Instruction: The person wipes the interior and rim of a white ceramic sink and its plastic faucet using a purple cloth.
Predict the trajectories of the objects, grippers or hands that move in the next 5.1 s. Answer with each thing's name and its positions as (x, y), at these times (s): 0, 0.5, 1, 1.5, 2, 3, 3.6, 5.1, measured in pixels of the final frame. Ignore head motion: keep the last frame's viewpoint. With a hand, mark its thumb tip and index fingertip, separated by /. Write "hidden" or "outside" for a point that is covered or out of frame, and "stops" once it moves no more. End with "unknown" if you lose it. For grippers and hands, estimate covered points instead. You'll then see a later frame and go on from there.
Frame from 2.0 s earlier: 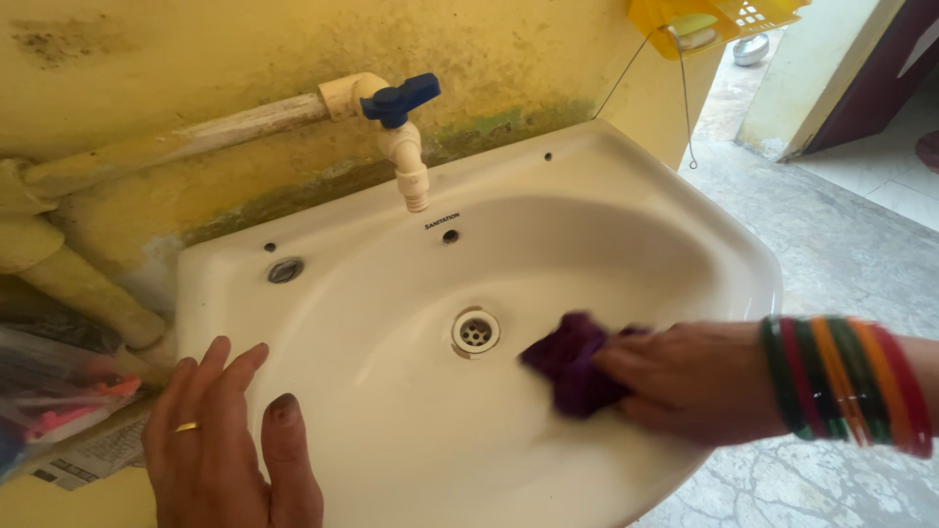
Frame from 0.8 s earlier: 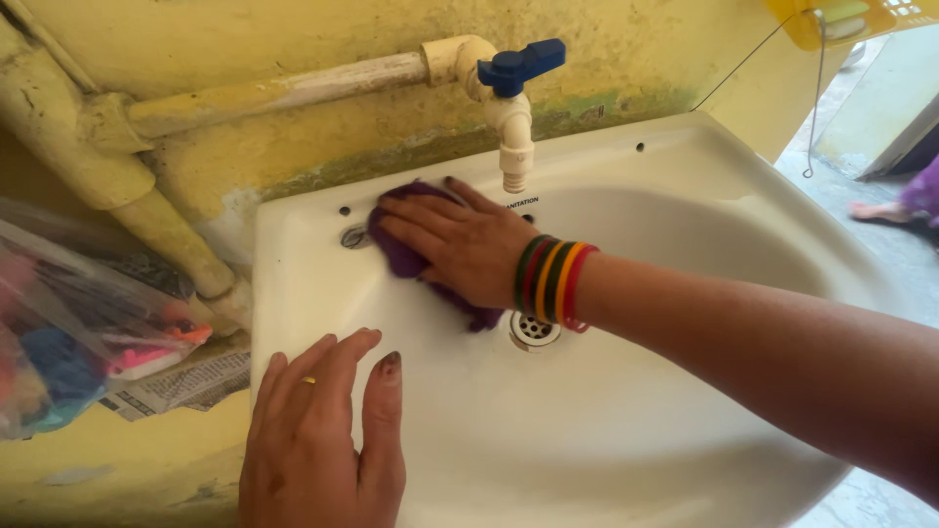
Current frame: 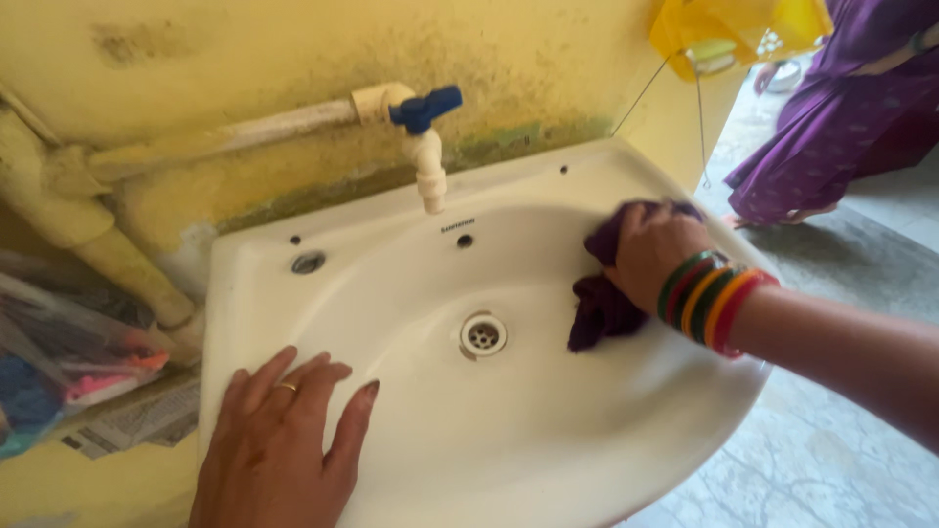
purple cloth: (613, 282) (542, 377) (492, 347) (509, 381) (493, 306) (502, 322) (575, 350) (525, 375)
left hand: (361, 389)/(336, 359) (503, 428)/(503, 333) (480, 374)/(456, 327) (499, 413)/(484, 363) (471, 292)/(467, 254) (546, 377)/(480, 296) (547, 392)/(528, 366) (488, 369)/(506, 347)
right hand: (608, 270)/(649, 217) (524, 337)/(564, 343) (525, 343)/(521, 320) (539, 367)/(546, 365) (513, 274)/(509, 243) (521, 315)/(502, 308) (575, 347)/(577, 338) (556, 358)/(542, 349)

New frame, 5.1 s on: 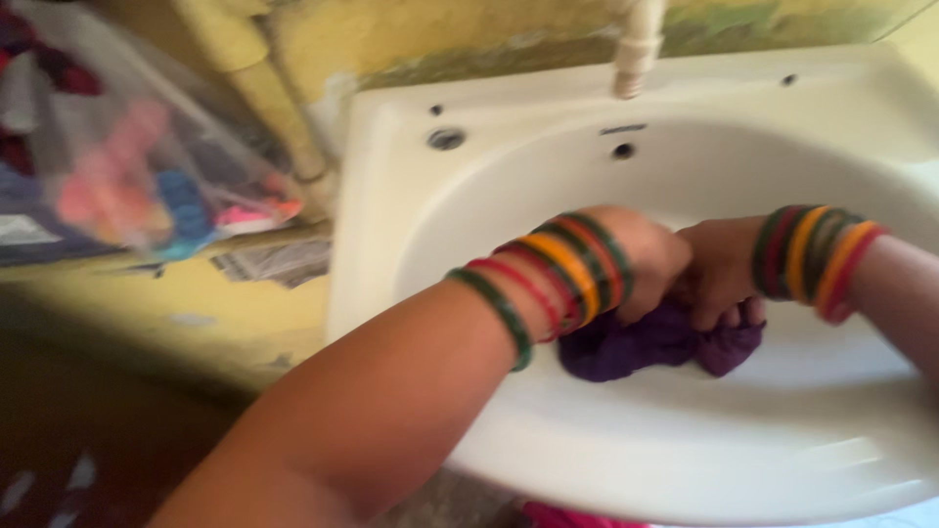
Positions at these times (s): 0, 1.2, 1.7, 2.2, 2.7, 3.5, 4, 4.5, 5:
purple cloth: (656, 337) (674, 372) (644, 266) (656, 276) (721, 303) (702, 192) (764, 149) (801, 157) (847, 145)
left hand: (618, 319)/(642, 299) (628, 355)/(665, 329) (651, 182)/(656, 148) (596, 256)/(614, 234) (663, 313)/(679, 254) (662, 216)/(681, 172) (629, 214)/(689, 105) (639, 226)/(685, 97) (630, 230)/(669, 167)
right hand: (702, 329)/(682, 313) (741, 356)/(747, 347) (689, 193)/(685, 175) (683, 269)/(657, 215) (740, 296)/(735, 267) (707, 213)/(713, 173) (751, 182)/(798, 97) (757, 155)/(804, 77) (861, 94)/(930, 56)

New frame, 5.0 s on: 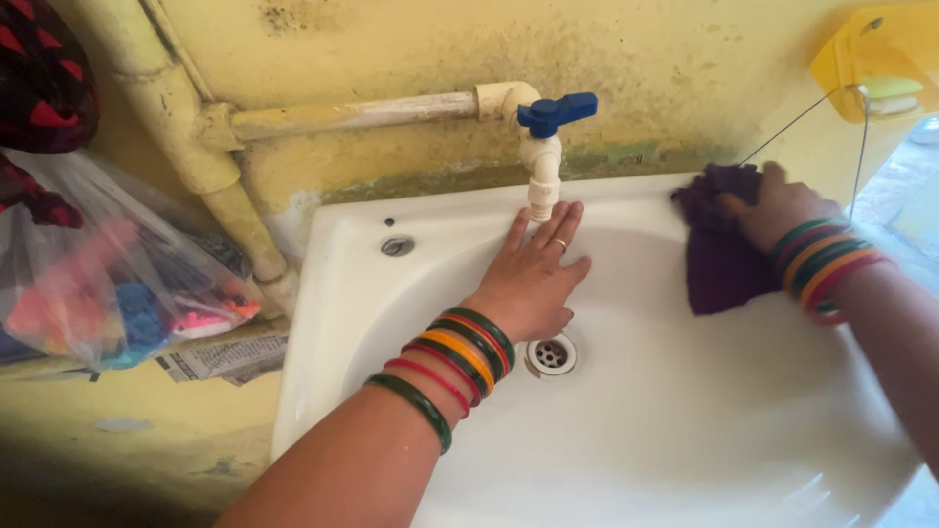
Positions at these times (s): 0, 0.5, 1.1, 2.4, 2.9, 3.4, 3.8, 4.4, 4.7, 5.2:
purple cloth: (726, 241) (825, 320) (884, 392) (825, 316) (883, 405) (788, 296) (699, 241) (500, 260) (474, 267) (463, 270)
left hand: (558, 319)/(584, 265) (562, 320)/(572, 286) (562, 323)/(569, 298) (566, 330)/(565, 307) (565, 329)/(563, 307) (566, 333)/(568, 310) (566, 326)/(579, 286) (465, 156)/(469, 149) (445, 134)/(447, 131) (444, 135)/(446, 131)
right hand: (726, 204)/(769, 176) (817, 274)/(840, 266) (859, 357)/(857, 332) (810, 276)/(856, 268) (860, 351)/(876, 346) (771, 255)/(814, 224) (679, 211)/(732, 159) (480, 246)/(515, 178) (428, 240)/(457, 168) (426, 253)/(408, 217)

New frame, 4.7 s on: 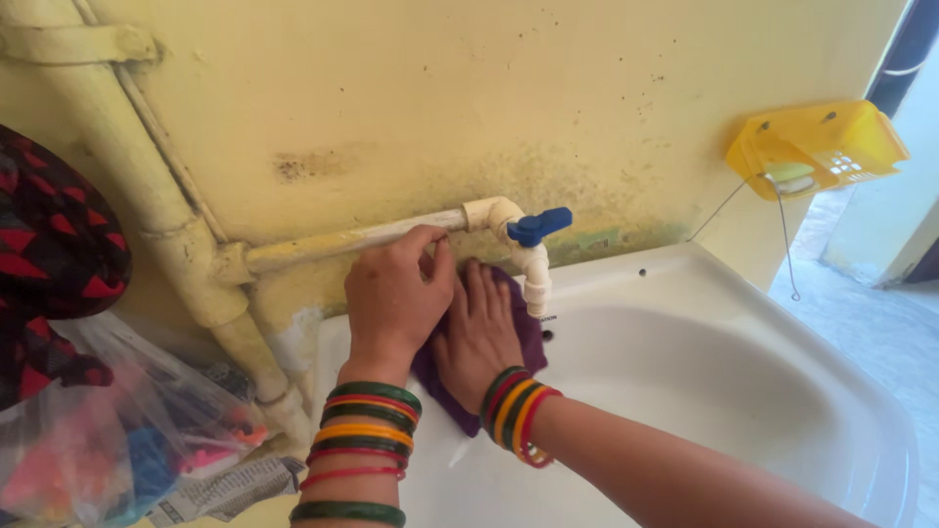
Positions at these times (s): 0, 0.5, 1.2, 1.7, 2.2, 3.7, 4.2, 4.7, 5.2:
purple cloth: (478, 346) (467, 350) (671, 283) (594, 284) (463, 318) (700, 312) (819, 447) outside outside
left hand: (445, 240)/(445, 236) (444, 241)/(445, 237) (420, 247)/(420, 246) (352, 210)/(371, 235) (394, 214)/(395, 257) (406, 481)/(393, 426) outside/(371, 474) outside/(356, 475) outside
right hand: (433, 327)/(452, 261) (433, 340)/(413, 309) (679, 256)/(647, 235) (542, 299)/(553, 254) (425, 350)/(420, 314) (710, 342)/(675, 302) (841, 502)/(816, 455) outside outside

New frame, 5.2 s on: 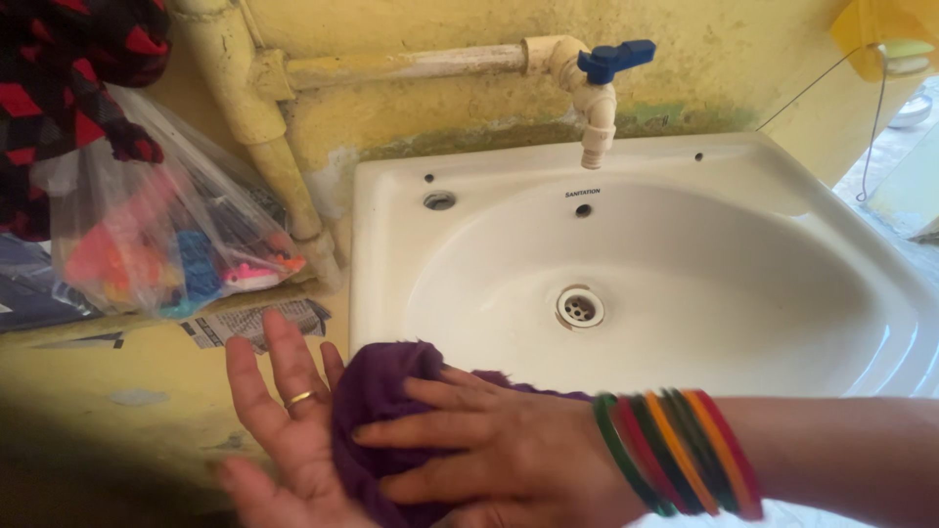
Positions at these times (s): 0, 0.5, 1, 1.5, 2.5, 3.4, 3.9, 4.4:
purple cloth: (418, 422) (375, 350) (398, 232) (381, 305) (855, 389) (754, 433) (866, 306) (797, 408)
left hand: (218, 463)/(235, 342) (254, 426)/(259, 351) (313, 409)/(295, 348) (270, 442)/(268, 340) (705, 413)/(638, 398) (679, 360)/(629, 348) (659, 376)/(606, 378) (653, 334)/(605, 358)
right hand: outside/(412, 501) (364, 405)/(335, 386) (362, 254)/(346, 239) (327, 390)/(314, 321) (809, 476)/(778, 395) (689, 508)/(702, 424) (885, 338)/(840, 326) (693, 424)/(674, 376)

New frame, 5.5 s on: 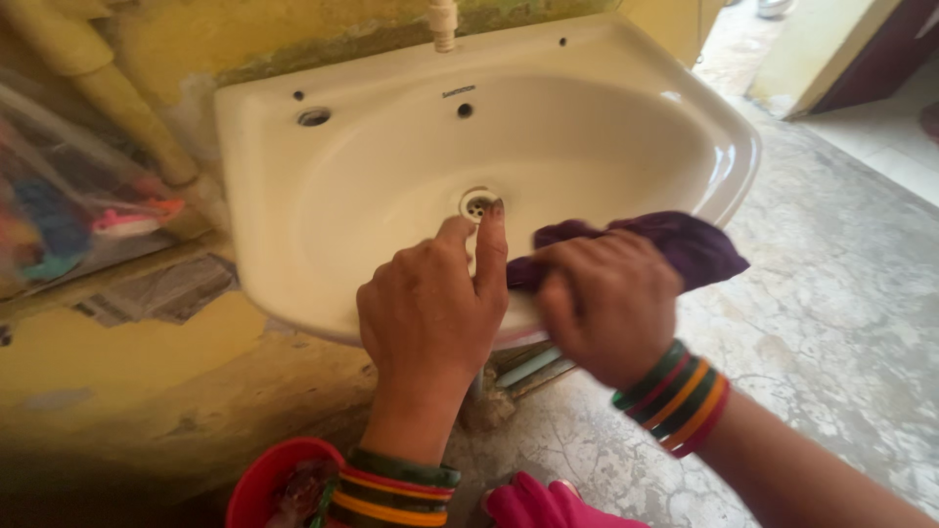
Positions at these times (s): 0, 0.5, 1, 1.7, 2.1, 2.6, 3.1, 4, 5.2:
purple cloth: (638, 252) (697, 231) (734, 131) (600, 277) (520, 310) (704, 195) (476, 288) (561, 189) (419, 225)
left hand: (495, 214)/(469, 237) (514, 230)/(498, 254) (496, 232)/(484, 250) (438, 196)/(463, 206) (417, 191)/(426, 193) (445, 202)/(429, 208) (424, 214)/(402, 208) (445, 228)/(424, 244) (423, 213)/(411, 236)
right hand: (558, 274)/(545, 260) (677, 266)/(645, 246) (783, 133)/(734, 131) (487, 341)/(500, 321) (505, 384)/(431, 340) (670, 224)/(645, 214) (440, 311)/(400, 315) (566, 240)/(538, 202) (437, 274)/(401, 243)

